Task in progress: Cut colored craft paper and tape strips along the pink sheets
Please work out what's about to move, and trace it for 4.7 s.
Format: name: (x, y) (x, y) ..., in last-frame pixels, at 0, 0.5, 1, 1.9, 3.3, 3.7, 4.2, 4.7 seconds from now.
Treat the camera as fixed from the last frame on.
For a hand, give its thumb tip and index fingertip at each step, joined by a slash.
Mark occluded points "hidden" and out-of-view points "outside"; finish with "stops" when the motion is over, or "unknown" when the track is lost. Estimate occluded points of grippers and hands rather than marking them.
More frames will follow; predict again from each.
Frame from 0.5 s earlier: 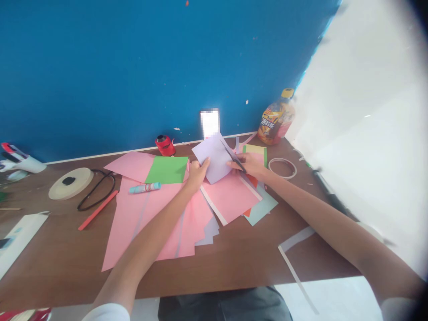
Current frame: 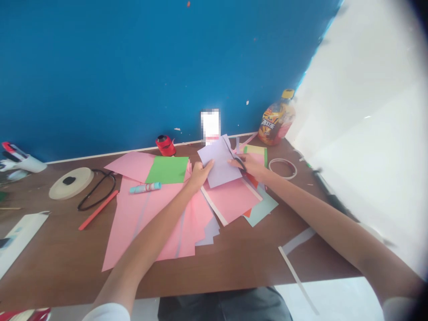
lavender paper square: (219, 162) (221, 165) (221, 165) (220, 166) (187, 154) (188, 153) (192, 157) (192, 157)
black-handled scissors: (237, 160) (237, 159) (237, 159) (236, 159) (257, 141) (262, 140) (249, 139) (242, 148)
left hand: (215, 161)/(215, 162) (218, 164)/(217, 167) (218, 164)/(219, 164) (217, 164)/(217, 165) (200, 154)/(200, 149) (193, 150)/(200, 153) (220, 164)/(225, 161) (234, 155)/(235, 157)
right hand: (228, 164)/(232, 167) (227, 163)/(230, 165) (227, 163)/(230, 164) (228, 164)/(237, 167) (261, 130)/(249, 136) (270, 128)/(253, 137) (240, 147)/(248, 137) (240, 153)/(241, 148)

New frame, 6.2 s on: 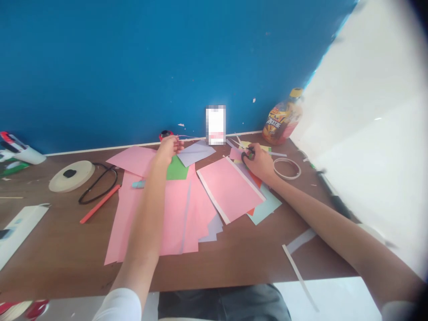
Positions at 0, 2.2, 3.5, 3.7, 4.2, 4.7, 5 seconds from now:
black-handled scissors: (244, 151) (246, 149) (249, 153) (249, 154) (251, 153) (253, 153) (255, 153)
thin pale paper strip: (191, 138) (149, 136) (172, 154) stops
left hand: (179, 141)/(178, 138) (146, 138)/(149, 135) (220, 173)/(216, 166) (220, 178)/(215, 169) (225, 177)/(218, 173) (215, 163)/(207, 165) (226, 164)/(219, 169)
right hand: (245, 156)/(248, 148) (246, 154)/(248, 147) (255, 154)/(250, 153) (255, 155)/(253, 155) (256, 154)/(254, 154) (260, 153)/(258, 149) (280, 161)/(274, 156)

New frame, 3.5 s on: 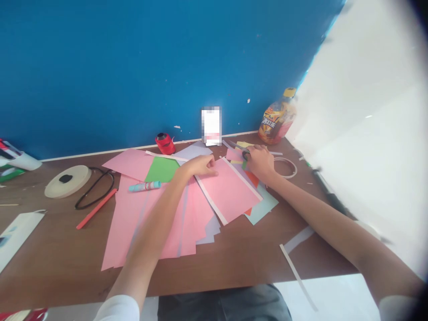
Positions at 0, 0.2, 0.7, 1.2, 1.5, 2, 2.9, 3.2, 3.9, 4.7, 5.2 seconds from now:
pink sheet with taped edges: (228, 190) (229, 192) (231, 195) (230, 194) (231, 196) (230, 195) (243, 202) (238, 205) (236, 207) (234, 208) (228, 197)
thin white tape roll: (284, 167) (284, 167) (284, 167) (284, 167) (281, 167) (278, 154) (248, 161) (250, 185) (247, 180) (250, 182) (286, 171)
mint green and lavender paper stack: (264, 205) (264, 205) (264, 205) (264, 205) (264, 205) (264, 205) (264, 205) (264, 205) (264, 205) (273, 217) (288, 193)
left hand: (217, 174)/(213, 167) (216, 179)/(211, 170) (222, 178)/(215, 174) (212, 164)/(203, 166) (222, 165)/(216, 170) (225, 169)/(214, 174) (230, 189)/(218, 181) (225, 192)/(213, 182) (220, 194)/(220, 175) (216, 191)/(219, 174) (204, 183)/(208, 171)
right hand: (251, 154)/(246, 154) (252, 155)/(249, 155) (252, 154)/(250, 154) (256, 152)/(254, 149) (276, 160)/(270, 156) (281, 147)/(274, 142) (248, 158)/(242, 159) (247, 177)/(235, 182) (243, 174)/(236, 174) (243, 181)/(239, 179) (272, 171)/(263, 168)

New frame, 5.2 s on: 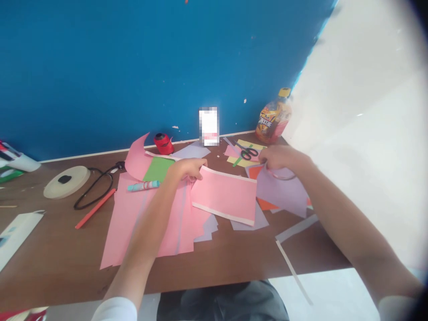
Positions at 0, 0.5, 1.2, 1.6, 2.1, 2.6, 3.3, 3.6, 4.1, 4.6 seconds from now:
pink sheet with taped edges: (225, 195) (225, 192) (228, 220) (231, 189) (234, 192) (230, 198) (233, 199) (233, 197) (240, 198) (240, 201)
thin white tape roll: (282, 169) (269, 179) (250, 192) (294, 159) (287, 163) (280, 167) (273, 172) (270, 174) (274, 166) (245, 160)
lavender paper sheet: (251, 220) (251, 220) (251, 207) (280, 167) (283, 171) (287, 175) (286, 176) (286, 177) (286, 170) (278, 169)
mint green and lavender paper stack: (284, 190) (288, 187) (299, 181) stops
orange paper sheet: (255, 175) (257, 168) (260, 155) (260, 155) (260, 155) (260, 155) (279, 152) (289, 150) stops
left hand: (202, 182)/(205, 171) (198, 179)/(198, 174) (205, 183)/(206, 180) (205, 183)/(206, 174) (209, 188)/(205, 177) (203, 190)/(204, 180) (205, 190)/(201, 184) (205, 190)/(199, 186) (212, 194)/(201, 192) (232, 170)/(228, 168)

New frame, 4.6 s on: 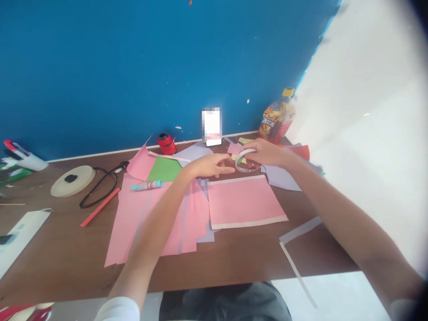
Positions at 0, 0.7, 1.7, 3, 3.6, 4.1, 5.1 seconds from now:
thin white tape roll: (248, 160) (227, 165) (225, 161) stops
left hand: (236, 170)/(231, 168) (223, 158)/(218, 166) (219, 155)/(215, 161) stops
right hand: (243, 159)/(239, 162) (230, 158)/(237, 159) (228, 163)/(235, 155) (231, 162)/(233, 152) (230, 159)/(232, 152) (234, 155)/(233, 156) (230, 159)/(235, 159)

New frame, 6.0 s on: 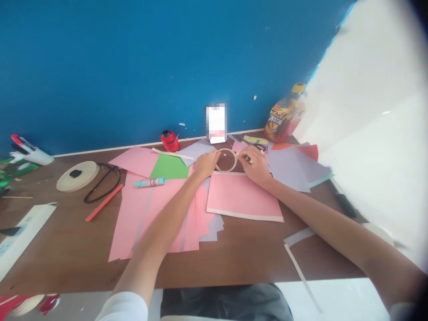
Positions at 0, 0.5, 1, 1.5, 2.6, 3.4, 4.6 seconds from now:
thin white tape roll: (226, 160) (226, 159) (219, 149) (243, 149) (240, 168) (279, 172) (286, 173)
left hand: (221, 152)/(217, 158) (221, 152)/(218, 159) (213, 144)/(215, 156) (231, 164)/(221, 170) (225, 166)/(223, 168) (209, 181)/(205, 181) (211, 185)/(205, 184)
right hand: (240, 156)/(239, 159) (240, 152)/(238, 154) (241, 146)/(242, 141) (246, 137)/(248, 152) (233, 164)/(242, 174) (262, 174)/(275, 172) (276, 176)/(281, 175)

